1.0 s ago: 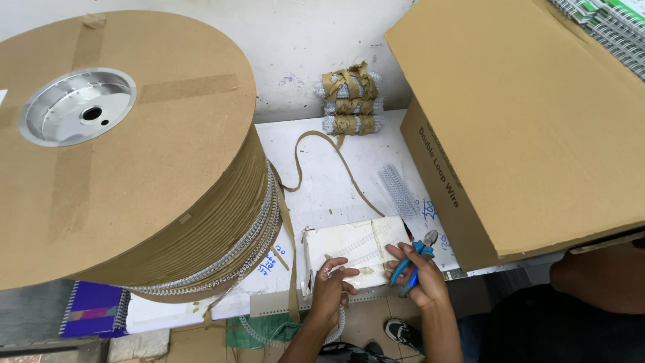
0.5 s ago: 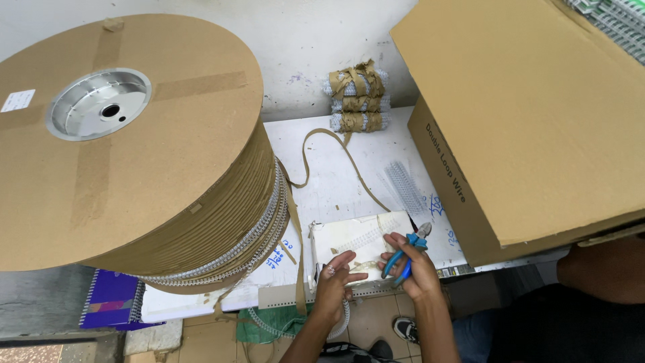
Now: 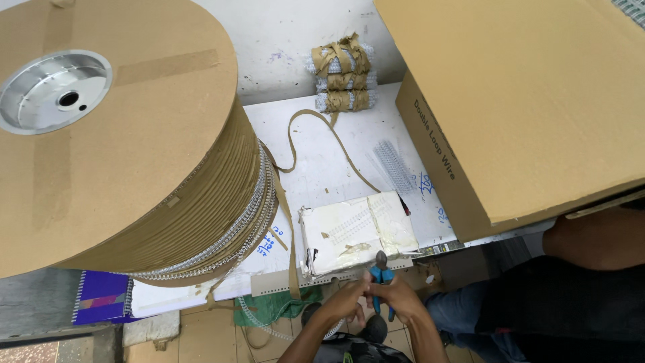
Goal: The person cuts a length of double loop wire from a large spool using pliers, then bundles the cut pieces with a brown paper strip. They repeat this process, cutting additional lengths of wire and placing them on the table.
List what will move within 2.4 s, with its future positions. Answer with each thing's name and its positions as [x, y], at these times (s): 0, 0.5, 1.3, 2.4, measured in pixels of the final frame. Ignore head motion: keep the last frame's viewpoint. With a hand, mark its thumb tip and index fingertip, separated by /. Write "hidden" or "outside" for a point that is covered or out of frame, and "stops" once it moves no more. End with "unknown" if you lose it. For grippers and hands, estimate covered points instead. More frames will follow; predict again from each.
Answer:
blue-handled pliers: [382, 280] [408, 279] [400, 285] [354, 296]
long strand of double loop wire: [331, 329] [347, 287] [335, 281] [338, 279]
left hand: [370, 278]/[379, 295] [346, 301]/[342, 311] [338, 282]/[346, 301] [349, 278]/[349, 290]
right hand: [365, 290]/[368, 296] [395, 270]/[407, 278] [390, 278]/[389, 295] [343, 312]/[358, 317]

